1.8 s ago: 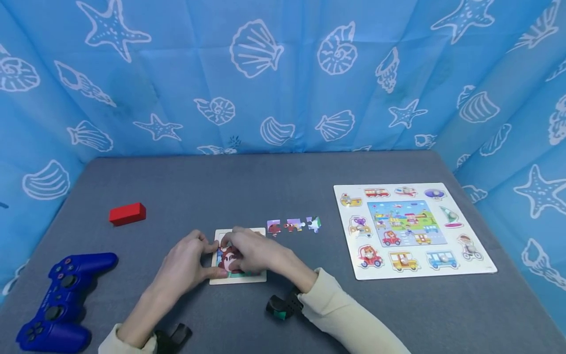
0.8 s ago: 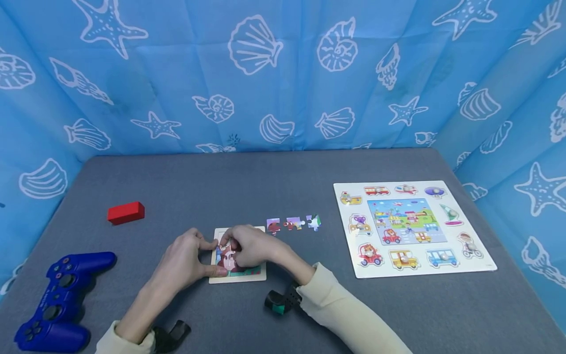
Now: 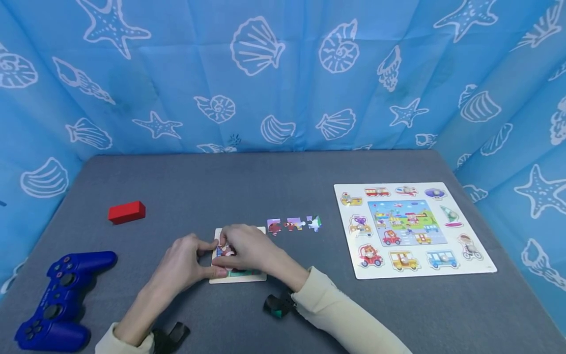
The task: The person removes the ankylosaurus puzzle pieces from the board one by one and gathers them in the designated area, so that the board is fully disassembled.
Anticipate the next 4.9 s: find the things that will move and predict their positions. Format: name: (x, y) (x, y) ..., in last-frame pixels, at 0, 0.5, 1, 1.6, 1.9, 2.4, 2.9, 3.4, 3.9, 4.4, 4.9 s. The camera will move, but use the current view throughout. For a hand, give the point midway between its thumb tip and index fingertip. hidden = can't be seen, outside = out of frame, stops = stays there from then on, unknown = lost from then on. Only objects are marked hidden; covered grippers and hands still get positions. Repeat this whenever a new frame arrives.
purple and maroon jigsaw edge piece: (223, 252) (221, 250) (226, 252) (227, 251) (235, 245) (277, 245) (278, 246) (277, 247) hidden hidden hidden
right hand: (224, 255) (222, 252) (225, 255) (231, 253) (238, 249) (279, 246) (286, 246) (284, 247) (253, 251) (244, 253) (245, 250)

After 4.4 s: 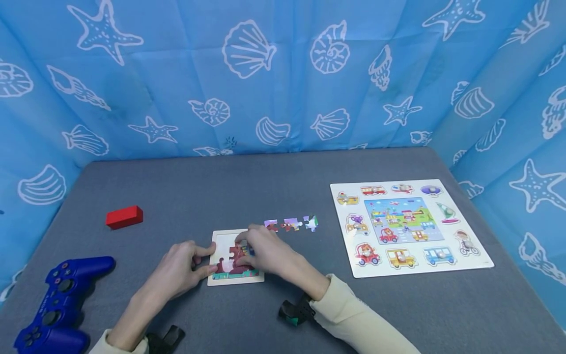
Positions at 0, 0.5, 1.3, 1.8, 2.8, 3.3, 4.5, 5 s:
maroon jigsaw center piece: (237, 254) (236, 252) (236, 253) (237, 251) (249, 249) (297, 243) stops
right hand: (241, 254) (242, 252) (236, 257) (239, 259) (251, 252) (299, 246) (298, 245) (285, 243)

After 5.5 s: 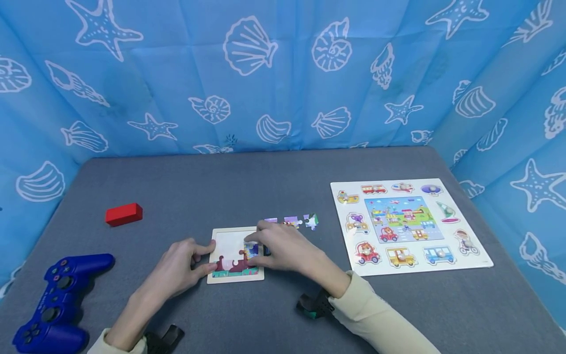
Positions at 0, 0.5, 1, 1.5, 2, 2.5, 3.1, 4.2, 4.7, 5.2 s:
purple and orange jigsaw edge piece: (252, 250) (253, 250) (252, 250) (251, 250) (251, 250) (253, 252) (254, 251) (314, 241) stops
right hand: (251, 253) (251, 254) (250, 253) (251, 253) (250, 253) (252, 254) (256, 252) (316, 243) stops

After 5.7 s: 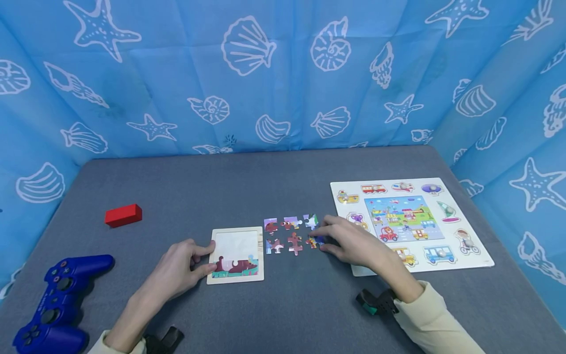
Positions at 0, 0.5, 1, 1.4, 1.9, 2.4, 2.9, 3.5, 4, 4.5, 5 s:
right hand: (320, 243) (291, 231) (229, 262) (227, 266) (229, 264) (228, 264) (222, 272) (223, 270) (228, 270) stops

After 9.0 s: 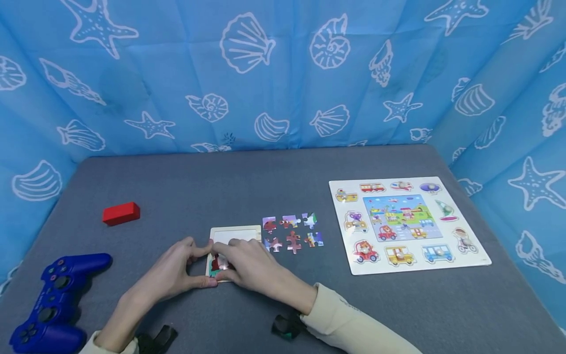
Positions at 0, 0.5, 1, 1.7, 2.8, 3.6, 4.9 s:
teal and maroon jigsaw corner piece: (217, 266) (217, 267) (213, 266) (212, 265) (221, 264) (274, 268) (274, 266)
right hand: (218, 266) (219, 266) (222, 262) (217, 266) (224, 261) (277, 269) (281, 269)

